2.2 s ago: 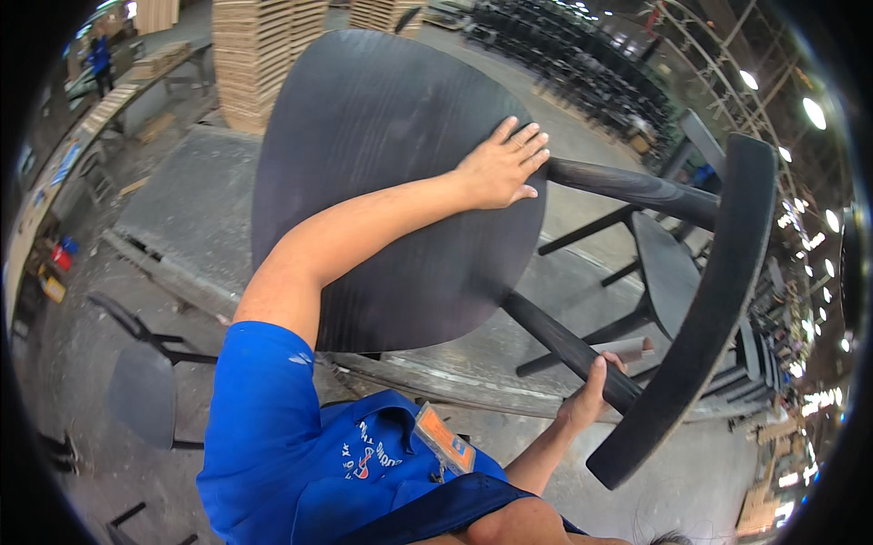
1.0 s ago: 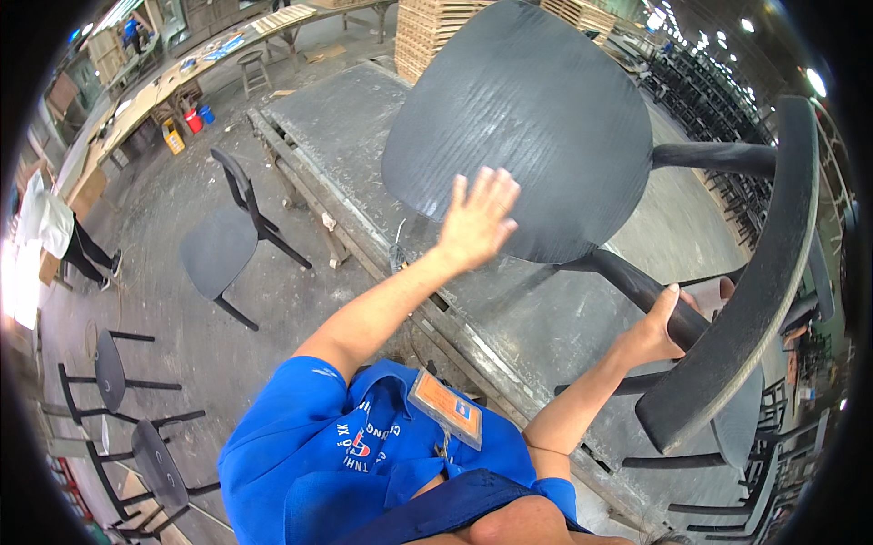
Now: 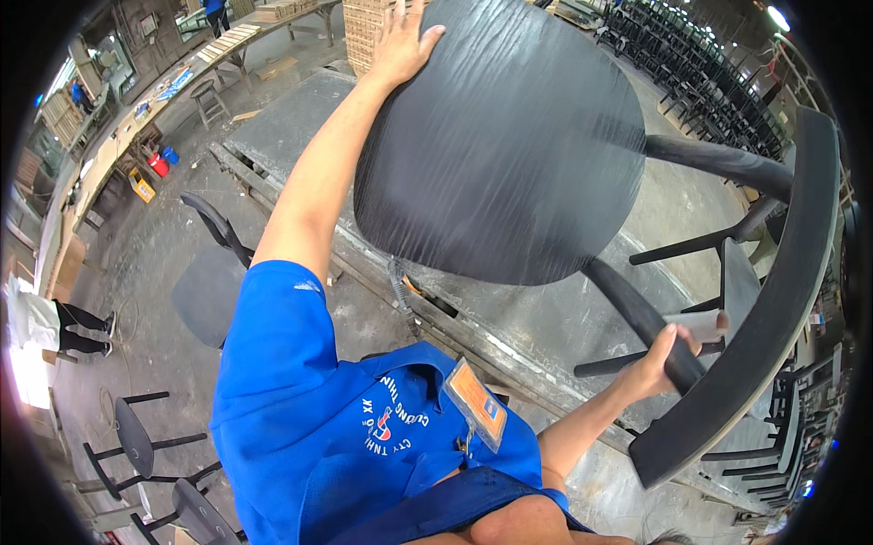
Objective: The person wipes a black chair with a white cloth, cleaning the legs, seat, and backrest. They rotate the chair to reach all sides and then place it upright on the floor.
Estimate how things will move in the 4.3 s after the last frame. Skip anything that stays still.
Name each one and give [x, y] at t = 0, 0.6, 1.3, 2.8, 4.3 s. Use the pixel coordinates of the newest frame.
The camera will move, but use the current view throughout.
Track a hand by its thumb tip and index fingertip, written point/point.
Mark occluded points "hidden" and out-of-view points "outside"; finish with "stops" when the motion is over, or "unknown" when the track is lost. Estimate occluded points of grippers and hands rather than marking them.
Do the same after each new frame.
black wooden chair: [505, 143] [503, 126] [514, 154] [562, 308] outside
curled piece of sandpaper: [698, 326] [722, 276] [682, 339] [486, 514] outside
left hand: [442, 30]/outside [421, 241]/[424, 198] [415, 85]/[395, 44] [555, 142]/[616, 125] outside
right hand: [671, 326]/[675, 331] [692, 277]/[698, 282] [644, 337]/[656, 342] [457, 510]/[465, 517] outside

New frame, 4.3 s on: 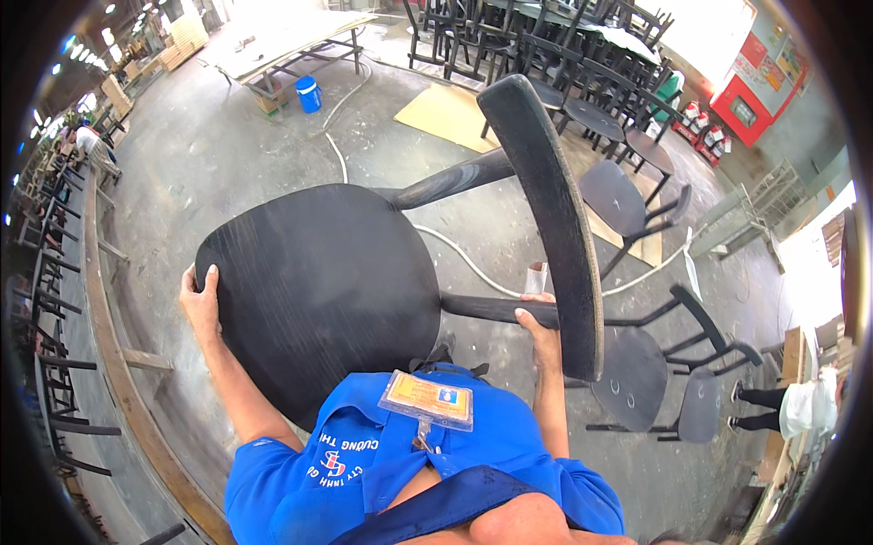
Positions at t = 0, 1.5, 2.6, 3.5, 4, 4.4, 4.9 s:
black wooden chair: [327, 293] [442, 54] [464, 76] [462, 71] hidden hidden hidden
curled piece of sandpaper: [536, 279] [516, 44] [508, 49] [490, 96] [432, 115] [365, 143] [301, 264]
left hand: [210, 270]/[200, 264] [387, 41]/[378, 45] [429, 82]/[425, 86] [470, 141]/[468, 146] [503, 167]/[503, 171] [513, 196]/[516, 201] [483, 235]/[486, 240]
right hand: [519, 315]/[526, 301] [517, 51]/[518, 51] [504, 52]/[507, 54] [496, 101]/[496, 102] [423, 109]/[422, 107] [378, 147]/[374, 147] [321, 260]/[316, 262]

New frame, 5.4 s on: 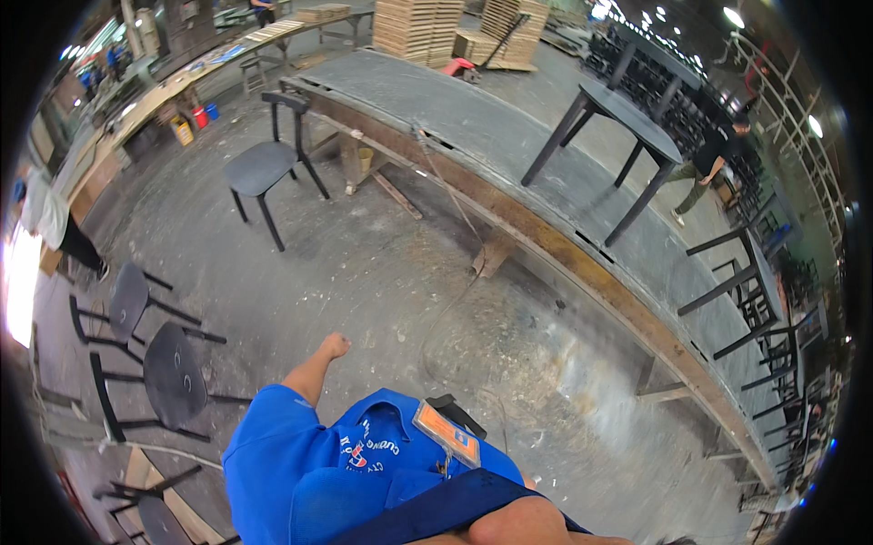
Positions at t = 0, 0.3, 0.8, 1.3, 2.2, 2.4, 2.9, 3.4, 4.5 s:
black wooden chair: [630, 120] [630, 120] [630, 120] [630, 120] [642, 125] [630, 107] [637, 82] stops
curled piece of sandpaper: hidden hidden hidden [652, 291] hidden hidden [661, 147] hidden [674, 154]
air blow gun with hose: [419, 136] [419, 136] [416, 134] [421, 104] [640, 95] [621, 80] [584, 81] [588, 100] [634, 90]
left hand: [350, 345]/[345, 344] [436, 291]/[430, 284] [421, 151]/[408, 152] [422, 115]/[412, 117] [643, 91]/[632, 84] [617, 101]/[613, 89] [588, 90]/[581, 94] [592, 111]/[584, 112] [636, 103]/[626, 102]
right hand: [516, 476]/[514, 479] [524, 444]/[524, 449] [560, 340]/[569, 341] [631, 278]/[644, 292] [638, 194]/[644, 200] [642, 176]/[646, 183] [659, 150]/[661, 159] [667, 144]/[674, 156] [659, 151]/[665, 160]

